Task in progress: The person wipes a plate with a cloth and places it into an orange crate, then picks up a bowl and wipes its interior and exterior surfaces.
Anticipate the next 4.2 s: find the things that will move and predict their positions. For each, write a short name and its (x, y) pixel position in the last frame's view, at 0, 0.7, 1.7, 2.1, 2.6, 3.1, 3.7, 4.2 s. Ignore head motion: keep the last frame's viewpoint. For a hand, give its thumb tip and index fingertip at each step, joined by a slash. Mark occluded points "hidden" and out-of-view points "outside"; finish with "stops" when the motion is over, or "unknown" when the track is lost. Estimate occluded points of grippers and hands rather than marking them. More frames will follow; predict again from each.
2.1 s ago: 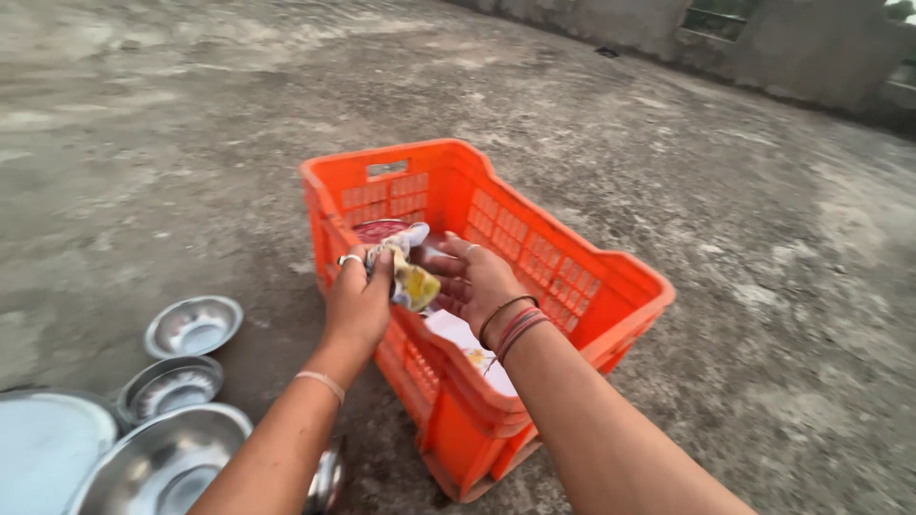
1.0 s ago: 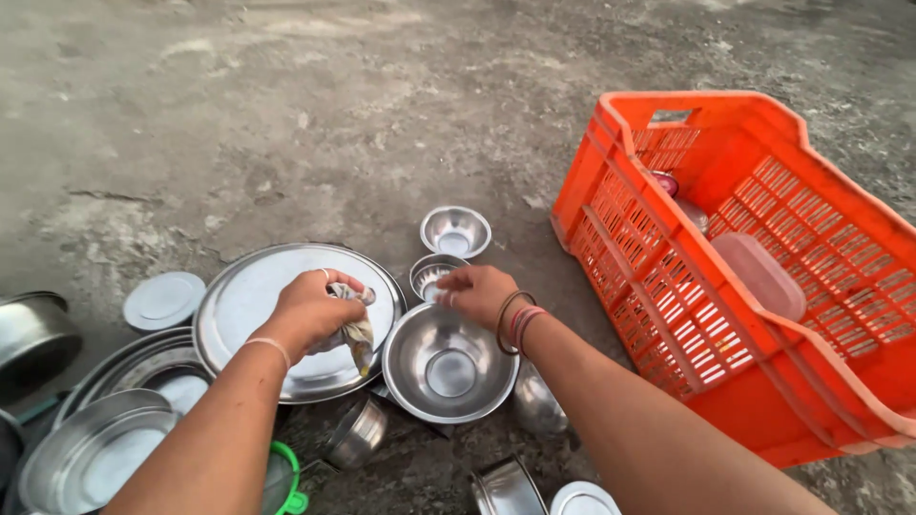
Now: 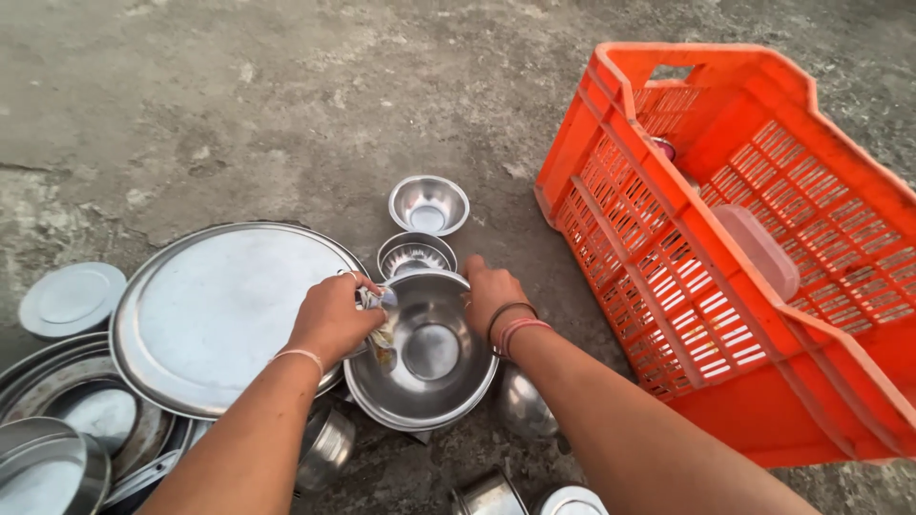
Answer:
stained white and yellow cloth: (378, 318) (367, 232) hidden hidden hidden hidden hidden hidden
large steel bowl: (422, 348) (390, 258) hidden hidden hidden hidden hidden hidden
left hand: (380, 316)/(373, 294) (362, 217)/(340, 188) unknown
right hand: (463, 299)/(466, 279) (465, 218)/(464, 216) unknown

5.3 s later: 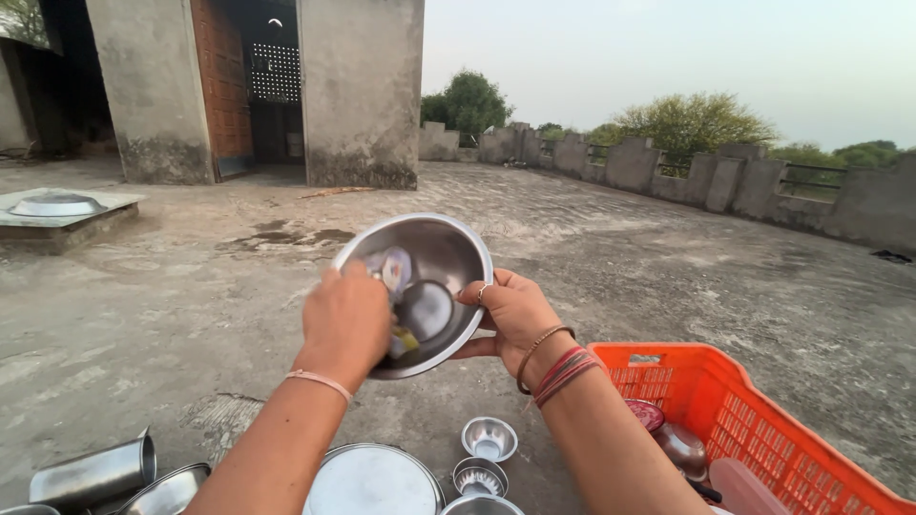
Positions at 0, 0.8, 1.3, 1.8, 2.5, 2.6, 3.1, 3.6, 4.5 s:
stained white and yellow cloth: (392, 293) (394, 280) (432, 278) (375, 263) (392, 269) (396, 263) (425, 290) (406, 323) (426, 294)
large steel bowl: (411, 293) (387, 312) (377, 285) (362, 297) (398, 288) (399, 286) (373, 308) stops
left hand: (378, 320)/(366, 302) (373, 301)/(381, 296) (442, 282)/(441, 258) (374, 272)/(343, 247) (361, 297)/(378, 278) (364, 295)/(390, 269) (418, 294)/(428, 263) (399, 361)/(401, 349) (442, 312)/(443, 265)
right hand: (461, 292)/(459, 286) (455, 305)/(452, 296) (447, 264)/(440, 277) (426, 287)/(425, 288) (460, 281)/(457, 274) (461, 283)/(457, 276) (438, 272)/(434, 283) (437, 290)/(431, 293) (442, 271)/(435, 296)

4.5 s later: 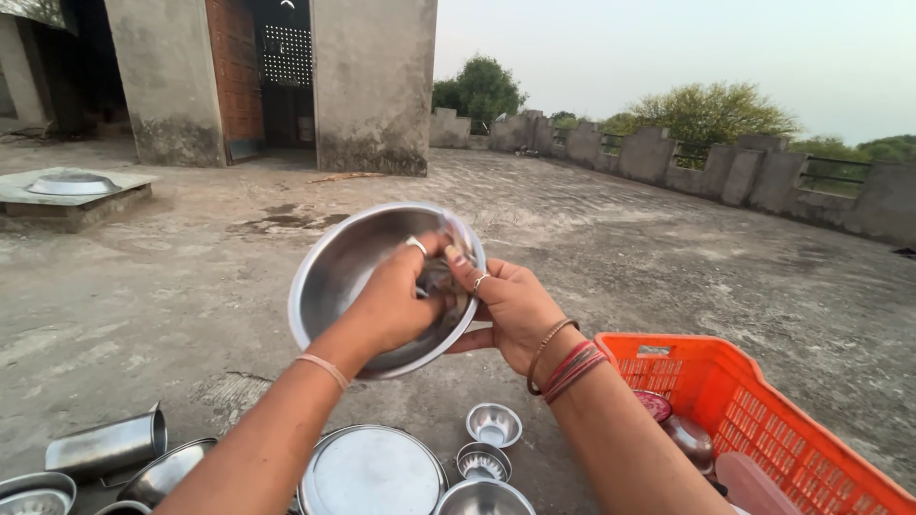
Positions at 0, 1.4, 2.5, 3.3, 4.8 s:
stained white and yellow cloth: (438, 279) (430, 310) (400, 303) (435, 275) (450, 318)
large steel bowl: (388, 289) (381, 308) (405, 294) (377, 314) (406, 289)
left hand: (454, 298)/(455, 250) (437, 309)/(441, 283) (372, 316)/(384, 295) (432, 290)/(436, 259) (452, 324)/(448, 308)
right hand: (455, 256)/(448, 281) (443, 277)/(439, 292) (464, 286)/(464, 285) (449, 278)/(442, 293) (471, 260)/(471, 282)

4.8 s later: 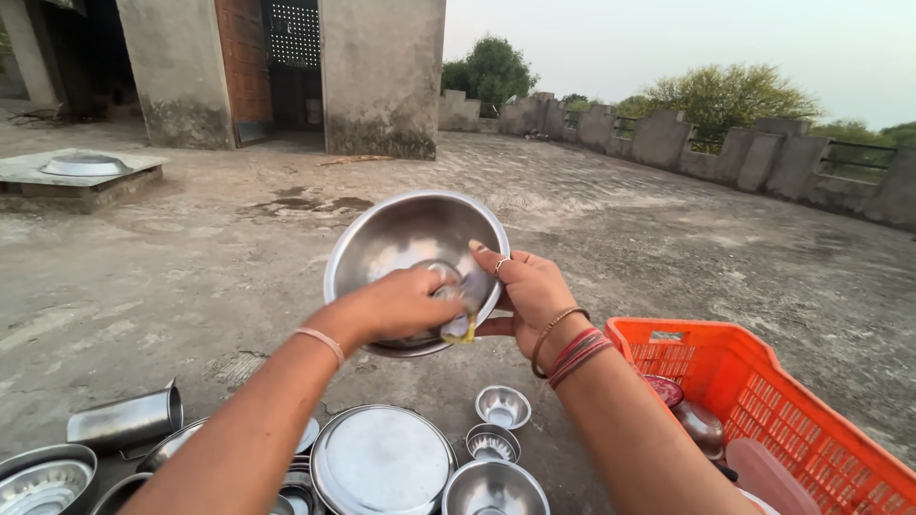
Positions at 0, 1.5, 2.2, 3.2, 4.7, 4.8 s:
stained white and yellow cloth: (461, 302) (403, 314) (436, 290) (490, 273) (455, 294) (466, 306)
large steel bowl: (417, 272) (408, 292) (435, 274) (455, 325) (486, 249) (496, 253)
left hand: (463, 308)/(459, 292) (406, 347)/(378, 316) (427, 338)/(440, 297) (492, 315)/(488, 273) (458, 267)/(425, 257) (478, 287)/(446, 266)
right hand: (483, 244)/(482, 267) (461, 277)/(455, 277) (492, 273)/(531, 254) (521, 240)/(480, 265) (565, 260)/(531, 234) (566, 257)/(531, 242)

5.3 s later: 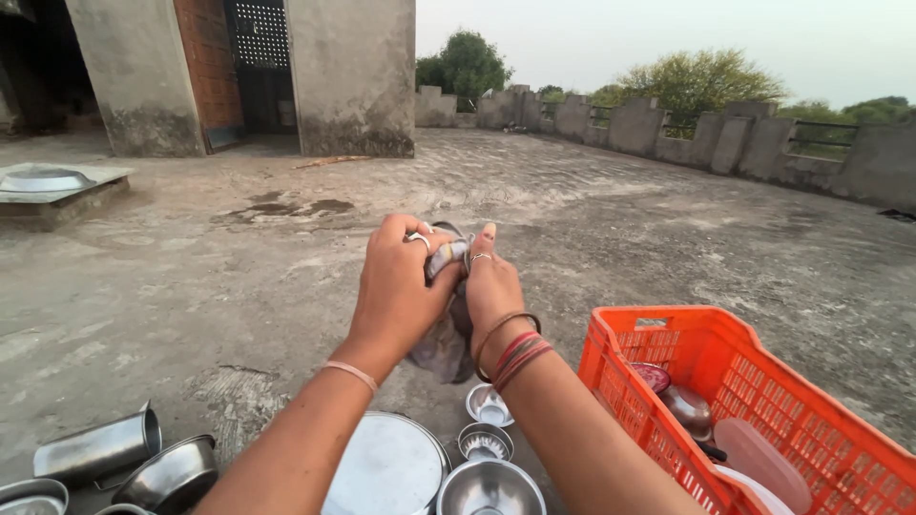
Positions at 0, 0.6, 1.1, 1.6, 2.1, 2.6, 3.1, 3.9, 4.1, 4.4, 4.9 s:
stained white and yellow cloth: (445, 293) (370, 253) (350, 264) (435, 309) (464, 257) (367, 270) (331, 250) (424, 258) (379, 223) (322, 201) (418, 234)
large steel bowl: (444, 298) (416, 304) (439, 275) (468, 259) (416, 326) (424, 332) (428, 272) (438, 304) (416, 298) (413, 263) (416, 214)
left hand: (455, 265)/(449, 241) (366, 220)/(342, 231) (344, 238)/(328, 252) (422, 287)/(402, 278) (460, 286)/(468, 249) (363, 264)/(356, 254) (331, 247)/(310, 241) (428, 247)/(425, 197) (374, 223)/(364, 192) (323, 215)/(322, 202) (422, 265)/(422, 221)
right hand: (487, 229)/(450, 253) (477, 226)/(466, 262) (525, 225)/(487, 232) (535, 238)/(505, 234) (489, 244)/(449, 260) (450, 240)/(458, 296) (515, 246)/(472, 242) (445, 218)/(443, 272) (436, 218)/(438, 272) (494, 190)/(451, 202) (490, 186)/(439, 190)

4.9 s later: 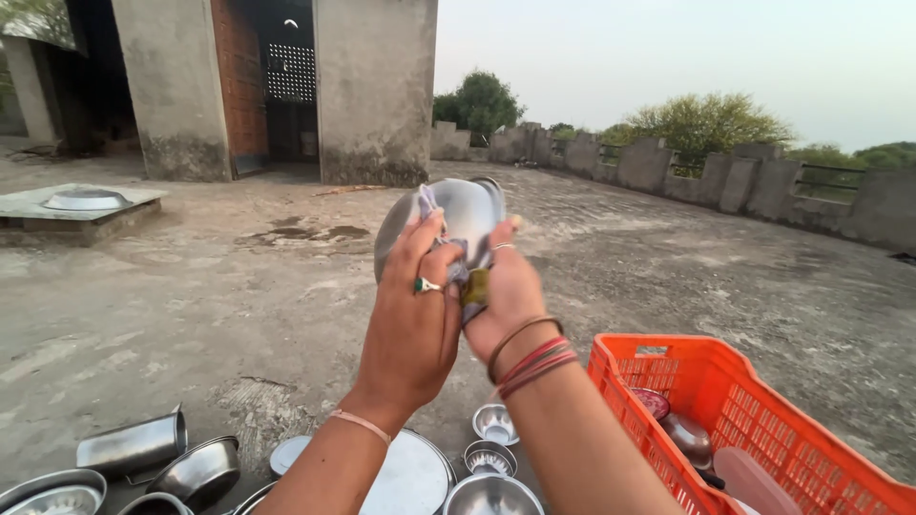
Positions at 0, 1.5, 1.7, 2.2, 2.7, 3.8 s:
stained white and yellow cloth: (451, 257) (405, 252) (338, 242) (445, 266) (396, 232) (449, 257)
large steel bowl: (444, 240) (430, 288) (423, 251) (438, 225) (431, 287) (446, 308)
left hand: (453, 285)/(455, 247) (388, 216)/(367, 184) (333, 236)/(328, 201) (440, 273)/(432, 215) (388, 219)/(387, 210) (448, 258)/(429, 218)
right hand: (511, 217)/(464, 220) (442, 220)/(441, 252) (498, 202)/(479, 218) (513, 207)/(461, 205) (463, 221)/(447, 255) (484, 209)/(448, 260)

